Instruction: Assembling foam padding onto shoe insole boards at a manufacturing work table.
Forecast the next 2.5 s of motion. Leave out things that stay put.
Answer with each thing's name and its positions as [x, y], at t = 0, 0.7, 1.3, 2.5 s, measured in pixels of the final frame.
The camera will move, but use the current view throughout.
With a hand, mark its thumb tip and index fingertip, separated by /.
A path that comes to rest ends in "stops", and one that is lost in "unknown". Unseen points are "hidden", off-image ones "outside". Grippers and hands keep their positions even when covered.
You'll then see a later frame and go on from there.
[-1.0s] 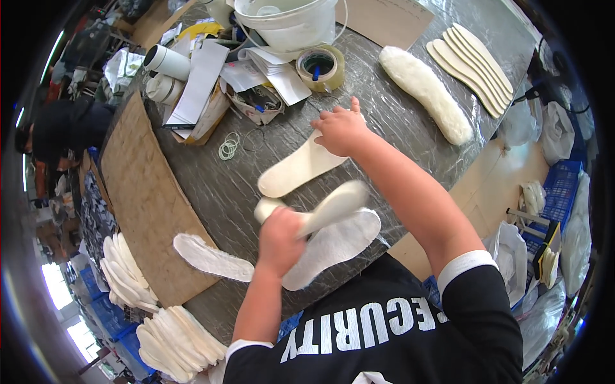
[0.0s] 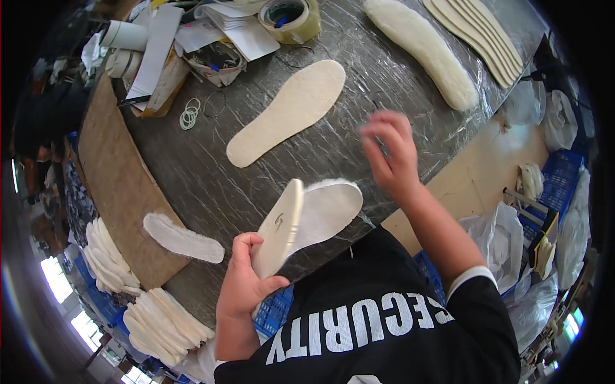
cream foam insole marked 6T: [277, 235] [298, 227] [296, 225] hidden
left hand: [287, 288]/[261, 239] [302, 263]/[279, 230] [300, 261]/[279, 228] unknown
right hand: [363, 144]/[364, 136] [355, 217]/[342, 198] [356, 217]/[340, 204] [354, 218]/[337, 205]

